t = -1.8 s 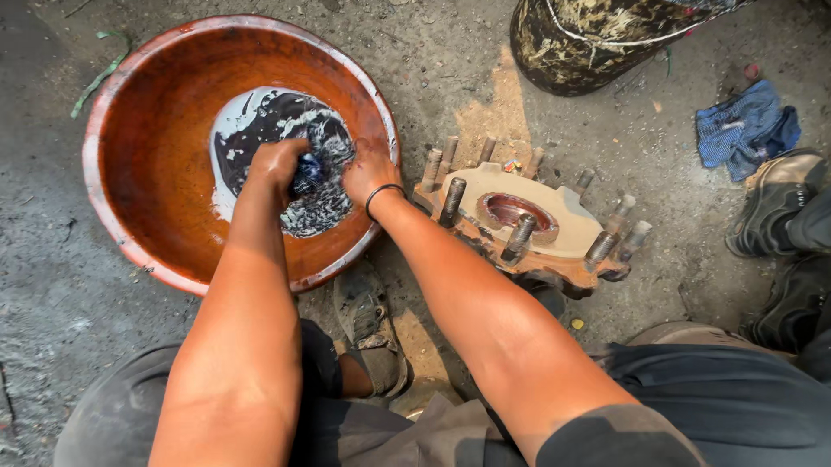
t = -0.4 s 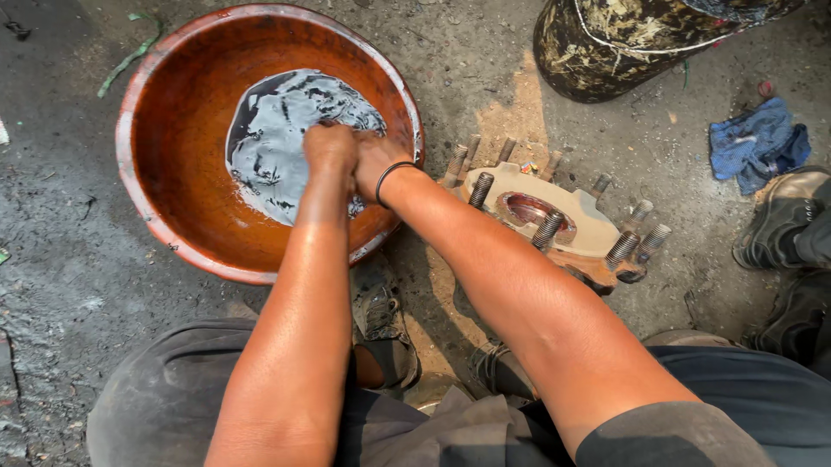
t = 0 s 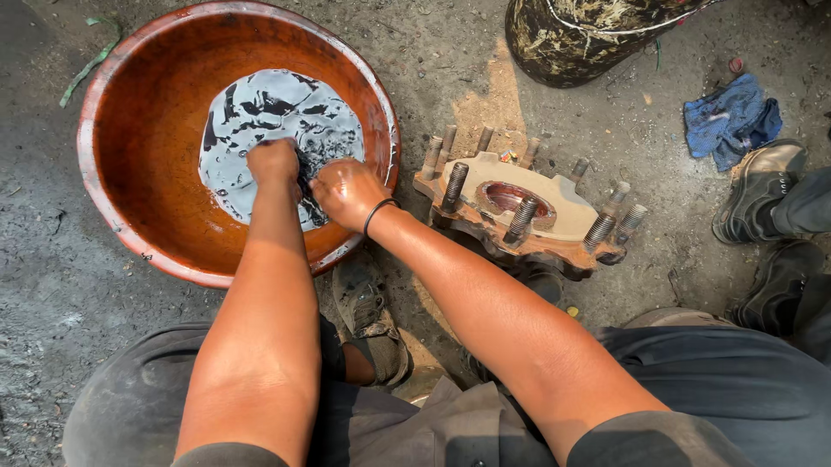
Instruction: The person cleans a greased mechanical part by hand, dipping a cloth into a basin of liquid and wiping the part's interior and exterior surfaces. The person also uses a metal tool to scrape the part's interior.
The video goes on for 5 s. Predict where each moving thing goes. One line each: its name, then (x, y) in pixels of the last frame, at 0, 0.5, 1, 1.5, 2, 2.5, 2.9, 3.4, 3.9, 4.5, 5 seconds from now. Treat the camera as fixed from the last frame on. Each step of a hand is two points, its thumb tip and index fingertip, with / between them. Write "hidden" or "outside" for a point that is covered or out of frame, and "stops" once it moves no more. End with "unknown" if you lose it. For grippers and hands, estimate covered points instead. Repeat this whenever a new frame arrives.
metal wheel hub with studs: (519, 210) (519, 210) (519, 210) (519, 210) (519, 210) (519, 210) (519, 210) (519, 210) (523, 200) (519, 193) (510, 140)
flat screwdriver with black handle: hidden hidden hidden hidden hidden outside outside (781, 80) (650, 145) (658, 133) (568, 177)
soaked dark blue cloth: (309, 169) (322, 183) stops
left hand: (293, 140)/(288, 145) (300, 93)/(293, 106) (298, 58)/(293, 43) (336, 95)/(336, 92) outside (313, 36)/(288, 30) (401, 64)/(384, 49) (472, 122)/(450, 122) (511, 177)/(484, 173) (521, 158)/(497, 150) (536, 77)/(529, 62)
right hand: (315, 188)/(329, 191) (326, 126)/(322, 131) (335, 129)/(337, 129) (315, 86)/(321, 93) (263, 47)/(261, 28) (536, 56)/(542, 20) outside (750, 96)/(744, 96) (611, 131)/(615, 150) (615, 129)/(616, 141) (541, 176)/(547, 181)

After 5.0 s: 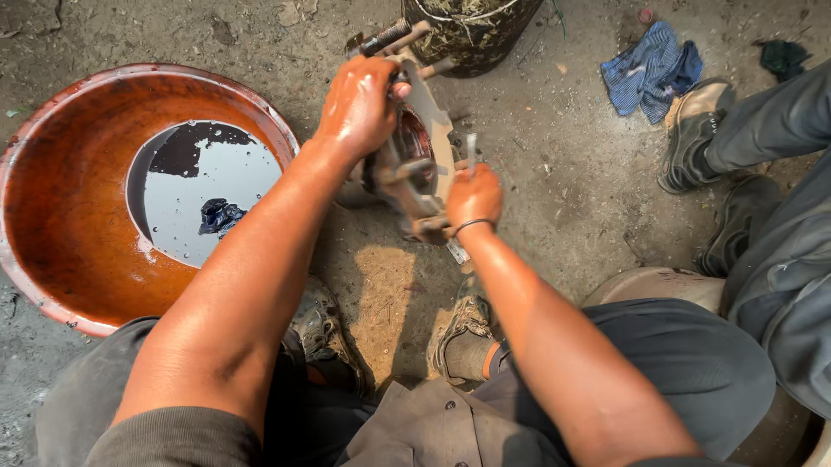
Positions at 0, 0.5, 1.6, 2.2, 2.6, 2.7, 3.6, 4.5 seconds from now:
metal wheel hub with studs: (409, 145) (404, 149) (415, 139) (394, 141) (387, 143) (389, 140) (421, 135) (425, 139)
flat screwdriver with black handle: (471, 166) (441, 27) (448, 54) (420, 58) (455, 140) (450, 177) (465, 135) (472, 143)
left hand: (404, 84)/(395, 73) (426, 87)/(396, 73) (374, 94)/(362, 82) (380, 107)/(320, 83) (371, 100)/(317, 70) (368, 95)/(317, 62) (403, 105)/(363, 69) (396, 138)/(365, 69)
right hand: (461, 172)/(469, 174) (435, 34)/(444, 44) (445, 55)/(463, 65) (421, 60)/(444, 66) (438, 129)/(445, 139) (438, 167)/(444, 172) (464, 136)/(466, 136) (474, 153)/(478, 152)

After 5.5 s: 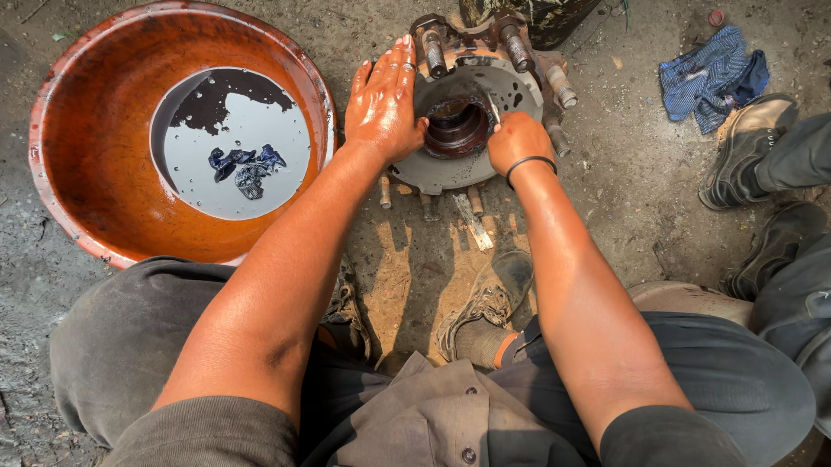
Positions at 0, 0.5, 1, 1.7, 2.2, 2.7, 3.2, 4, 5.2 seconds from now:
flat screwdriver with black handle: (499, 126) (515, 136) (486, 115) (479, 117) (471, 111) (438, 128) (486, 142) (485, 128) (461, 134)
left hand: (422, 122)/(404, 41) (423, 120)/(404, 38) (425, 119)/(406, 35) (425, 125)/(405, 43) (418, 125)/(409, 44) (420, 127)/(412, 44) (413, 121)/(412, 43) (412, 119)/(414, 44) (425, 105)/(416, 48)
right hand: (500, 130)/(501, 132) (509, 146)/(511, 142) (497, 132)/(497, 129) (473, 135)/(474, 134) (467, 134)/(472, 134) (437, 143)/(445, 141) (475, 127)/(470, 131) (476, 123)/(470, 134) (443, 134)/(443, 134)

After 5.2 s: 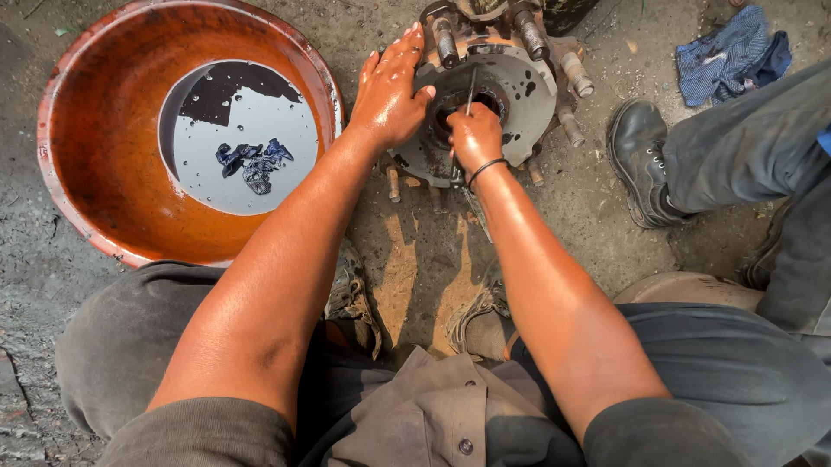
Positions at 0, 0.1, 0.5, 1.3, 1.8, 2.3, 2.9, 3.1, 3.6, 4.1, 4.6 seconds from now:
metal wheel hub with studs: (467, 113) (465, 116) (467, 116) (466, 113) (465, 112) (462, 112) (454, 115) (449, 114) stops
flat screwdriver with black handle: (465, 123) (467, 125) (423, 165) (430, 140) (430, 140) (426, 147) (407, 187) (409, 179) (416, 185) (418, 180) (430, 186)
left hand: (426, 95)/(414, 35) (426, 94)/(414, 34) (410, 99)/(414, 34) (405, 98)/(410, 30) (406, 98)/(411, 32) (407, 100)/(409, 27) (403, 105)/(404, 28) (402, 105)/(402, 29) (402, 106)/(403, 33) (400, 106)/(403, 30) (405, 96)/(404, 27)
right hand: (447, 123)/(447, 124) (457, 125)/(458, 113) (419, 174)/(427, 146) (422, 149)/(427, 129) (418, 151)/(424, 135) (412, 161)/(416, 146) (404, 175)/(407, 173) (404, 158)/(408, 160) (417, 176)/(416, 175) (410, 170)/(411, 172) (425, 188)/(426, 185)

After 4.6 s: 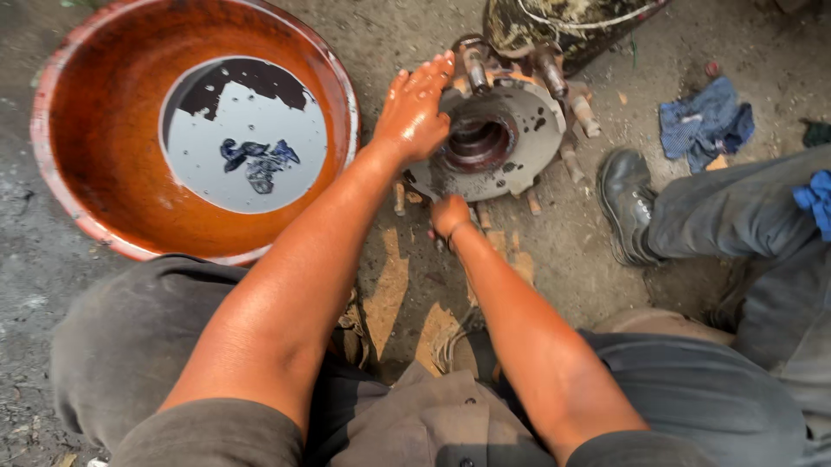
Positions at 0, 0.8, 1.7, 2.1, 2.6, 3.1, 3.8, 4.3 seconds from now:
flat screwdriver with black handle: (439, 208) (509, 145) (493, 142) (502, 139) (498, 135) (483, 143) (525, 141) (517, 130)
left hand: (437, 122)/(446, 60) (441, 127)/(413, 81) (437, 141)/(411, 81) (436, 143)/(413, 80) (438, 143)/(414, 79) (439, 142)/(416, 78) stops
right hand: (434, 209)/(435, 206) (503, 169)/(509, 141) (501, 170)/(493, 139) (508, 161)/(498, 134) (514, 157)/(505, 131) (490, 164)/(488, 139) (531, 156)/(531, 141) (533, 146)/(529, 134)

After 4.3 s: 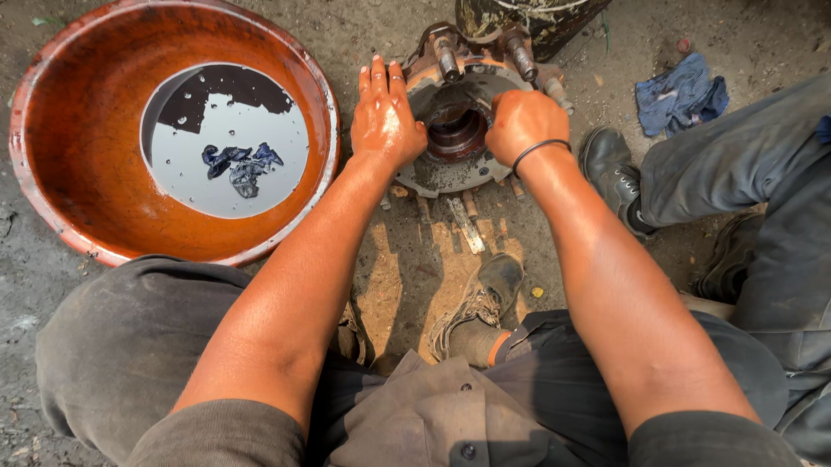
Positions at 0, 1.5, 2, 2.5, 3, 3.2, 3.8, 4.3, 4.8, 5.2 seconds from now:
flat screwdriver with black handle: (491, 110) (488, 125) (525, 169) (490, 141) (439, 140) (459, 127) (461, 126) (437, 138) (450, 119) (459, 125)
left hand: (414, 122)/(390, 59) (479, 184)/(495, 128) (478, 189)/(491, 136) (480, 167)/(497, 119) (442, 155)/(440, 135) (452, 152)/(457, 128) (454, 157)/(461, 131) (439, 160)/(440, 134) (454, 149)/(456, 126) (453, 151)/(460, 126)
right hand: (508, 125)/(503, 114) (496, 145)/(497, 142) (516, 168)/(519, 169) (496, 139)/(490, 138) (441, 150)/(442, 148) (460, 150)/(472, 126) (458, 155)/(470, 135) (442, 162)/(450, 142) (450, 155)/(464, 135) (453, 154)/(468, 133)

